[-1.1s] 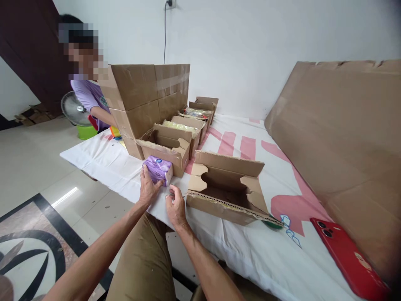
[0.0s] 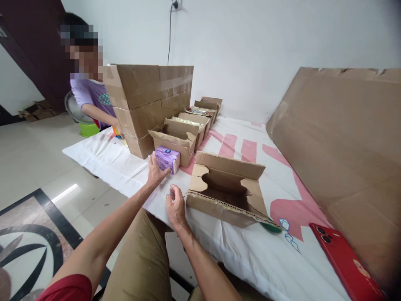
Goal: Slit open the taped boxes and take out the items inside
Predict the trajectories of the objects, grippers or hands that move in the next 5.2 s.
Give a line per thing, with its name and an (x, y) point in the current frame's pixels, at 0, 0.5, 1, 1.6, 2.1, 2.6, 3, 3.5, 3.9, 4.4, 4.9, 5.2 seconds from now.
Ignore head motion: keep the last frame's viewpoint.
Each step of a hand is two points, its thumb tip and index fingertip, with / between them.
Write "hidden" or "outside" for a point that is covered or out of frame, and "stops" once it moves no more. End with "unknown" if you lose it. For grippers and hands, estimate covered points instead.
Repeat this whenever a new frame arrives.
left hand: (170, 169)/(154, 152) (179, 205)/(172, 179) (209, 213)/(198, 174) (134, 200)/(139, 183) (135, 167)/(133, 161) (149, 186)/(139, 172) (147, 190)/(139, 176) (147, 190)/(140, 175) (155, 207)/(155, 195) (155, 211)/(159, 203) stops
right hand: (170, 195)/(168, 185) (241, 260)/(232, 252) (258, 223)/(268, 201) (192, 226)/(200, 202) (170, 196)/(174, 178) (168, 204)/(171, 185) (168, 204)/(167, 189) (173, 201)/(168, 196) (175, 197)/(171, 200) (197, 198)/(190, 193) (190, 193)/(185, 193) (259, 236)/(253, 232)

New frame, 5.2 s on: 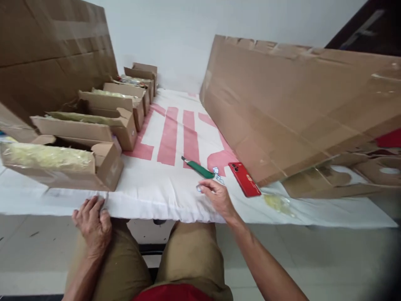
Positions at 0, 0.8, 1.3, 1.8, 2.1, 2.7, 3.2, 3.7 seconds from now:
right hand: (200, 185)/(197, 184) (224, 179)/(221, 181) (221, 178)/(220, 180) (223, 175)/(223, 176) (219, 170)/(217, 171) (219, 170)/(218, 169) (219, 175)/(216, 175) (219, 175)/(217, 174)

